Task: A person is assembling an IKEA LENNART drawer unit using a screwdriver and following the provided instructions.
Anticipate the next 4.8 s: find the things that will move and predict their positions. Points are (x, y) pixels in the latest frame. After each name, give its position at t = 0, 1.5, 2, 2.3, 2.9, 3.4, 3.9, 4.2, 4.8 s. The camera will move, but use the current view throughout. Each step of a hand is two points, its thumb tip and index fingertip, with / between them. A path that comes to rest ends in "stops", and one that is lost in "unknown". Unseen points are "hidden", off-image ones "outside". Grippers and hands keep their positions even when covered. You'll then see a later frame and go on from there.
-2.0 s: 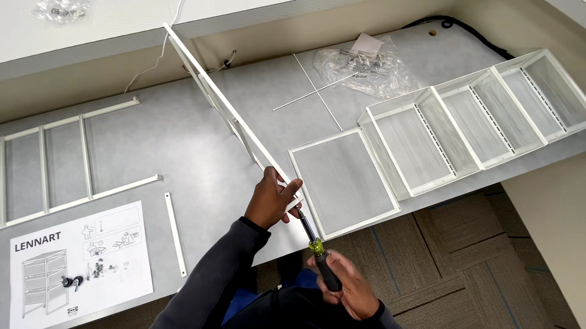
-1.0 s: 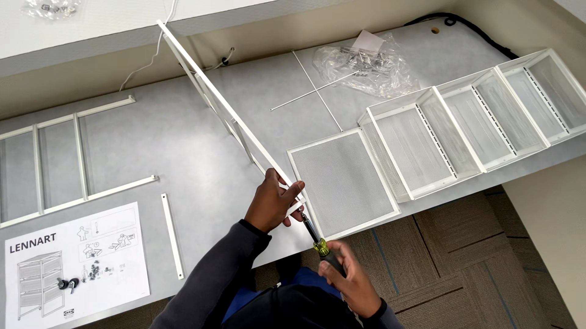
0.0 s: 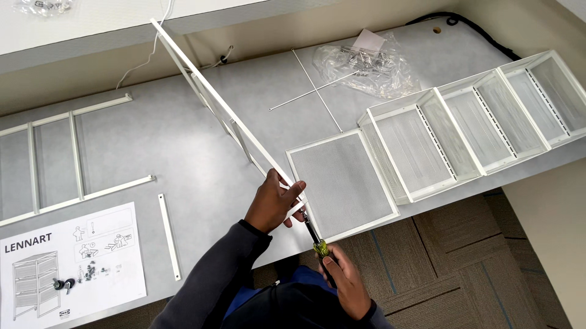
black and yellow-green screwdriver: (321, 249) (324, 247) (332, 223) (319, 214) (317, 212) (324, 197) (304, 158) (323, 153) (338, 197)
white ladder-shaped side frame: (225, 122) (222, 125) (224, 124) (222, 124) (221, 125) (221, 126) (230, 124) (241, 122) (262, 160)
short white crossbar: (296, 208) (295, 205) (294, 206) (294, 207) (295, 208) (298, 207) (208, 281) (190, 297) hidden
left hand: (304, 183)/(287, 187) (302, 179)/(285, 184) (304, 178)/(285, 185) (300, 179)/(287, 183) (299, 180)/(292, 186) (305, 186)/(298, 194) (314, 196)/(313, 203) (282, 211)/(282, 223) (250, 249)/(246, 249)
right hand: (325, 257)/(314, 257) (313, 254)/(324, 245) (317, 213)/(312, 213) (305, 203)/(301, 211) (306, 210)/(307, 212) (310, 198)/(308, 202) (287, 166)/(306, 167) (306, 161)/(324, 164) (324, 198)/(338, 207)

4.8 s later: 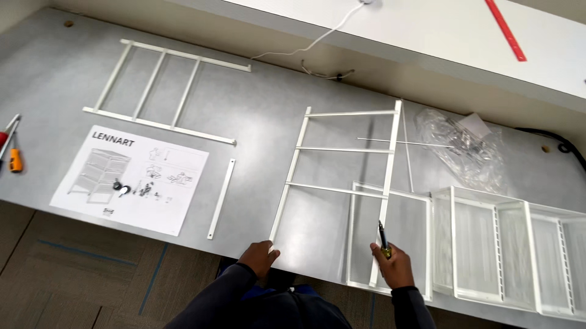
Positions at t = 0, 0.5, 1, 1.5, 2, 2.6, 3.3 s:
black and yellow-green screwdriver: (385, 250) (357, 250) (343, 252) (334, 254) (327, 240) (216, 196) (221, 204)
white ladder-shaped side frame: (339, 181) (323, 184) (313, 188) (314, 194) (309, 189) (293, 181) (293, 181)
short white crossbar: hidden hidden hidden (222, 170) (217, 165) (208, 188) (206, 196)
left hand: (279, 249)/(273, 247) (264, 199)/(254, 197) (215, 175)/(208, 180) (225, 172)/(218, 167) (227, 179)/(224, 171) (198, 184)/(210, 199) (156, 194)/(171, 192)
right hand: (372, 244)/(380, 260) (347, 247)/(356, 255) (340, 253)/(347, 261) (334, 258)/(344, 264) (331, 245)/(336, 254) (198, 197)/(201, 200) (206, 201)/(211, 206)

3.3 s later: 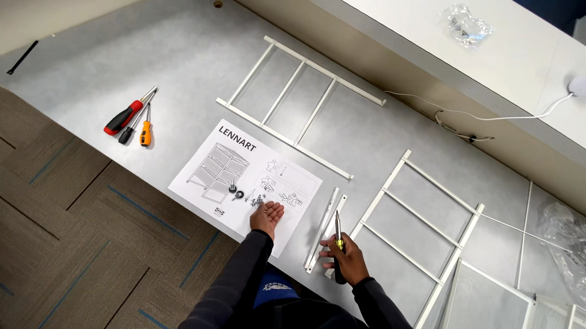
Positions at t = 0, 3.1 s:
black and yellow-green screwdriver: (340, 246) (170, 138)
left hand: (261, 202)/(274, 203) (256, 195)/(244, 186)
right hand: (329, 240)/(330, 245) (376, 308)/(371, 300)

